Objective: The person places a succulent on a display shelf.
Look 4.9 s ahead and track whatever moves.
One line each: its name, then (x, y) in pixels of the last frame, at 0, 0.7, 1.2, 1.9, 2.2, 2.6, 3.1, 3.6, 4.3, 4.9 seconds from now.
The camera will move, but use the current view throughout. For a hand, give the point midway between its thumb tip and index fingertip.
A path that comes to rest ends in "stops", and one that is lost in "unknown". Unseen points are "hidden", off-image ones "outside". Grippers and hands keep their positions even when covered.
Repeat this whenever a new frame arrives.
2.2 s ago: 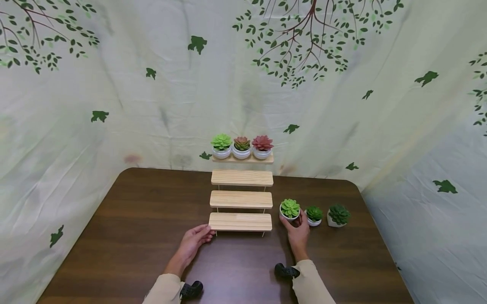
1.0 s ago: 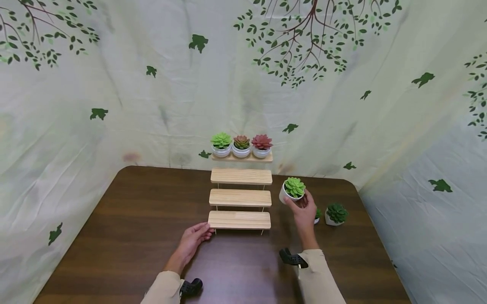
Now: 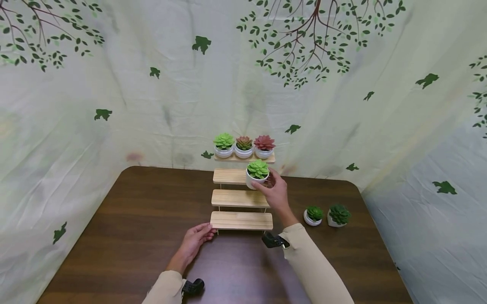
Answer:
light green succulent in round white pot: (257, 173) (235, 166) (227, 168) (222, 168) stops
right hand: (251, 174) (229, 167) (221, 169) (216, 170) (217, 170) (229, 171) (256, 176) (284, 185) (305, 206) (308, 213)

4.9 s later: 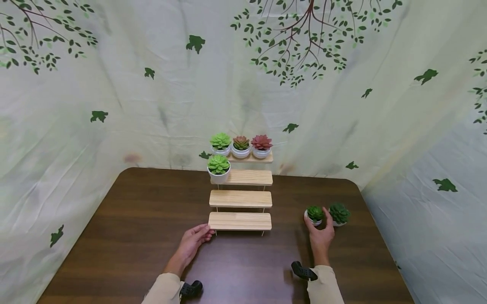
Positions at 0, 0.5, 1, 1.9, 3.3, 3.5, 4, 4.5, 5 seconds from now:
small green succulent in ribbed white pot: (314, 215) (313, 215) (313, 216) (307, 219) (275, 177) (269, 175) (256, 171) (246, 170) (242, 170)
right hand: (307, 212) (307, 215) (305, 216) (300, 219) (267, 178) (262, 176) (249, 172) (240, 172) (236, 172)

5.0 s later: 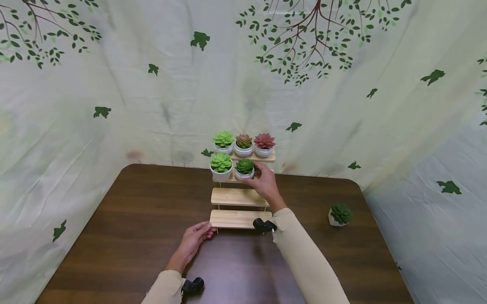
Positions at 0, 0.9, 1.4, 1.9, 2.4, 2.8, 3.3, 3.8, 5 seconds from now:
right hand: (238, 170) (238, 170) (262, 172) (296, 176) (322, 187) (340, 197) (344, 211) (336, 217) (329, 219)

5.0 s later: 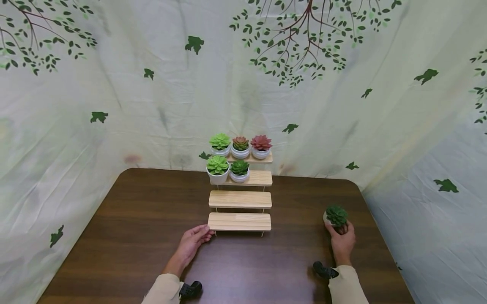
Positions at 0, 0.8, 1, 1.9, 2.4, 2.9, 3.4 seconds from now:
dark green succulent in angular white pot: (336, 218) (315, 206) (307, 199) (282, 173) (270, 169) (264, 169) (262, 169)
right hand: (327, 220) (307, 209) (301, 201) (276, 177) (266, 173) (261, 173) (260, 173)

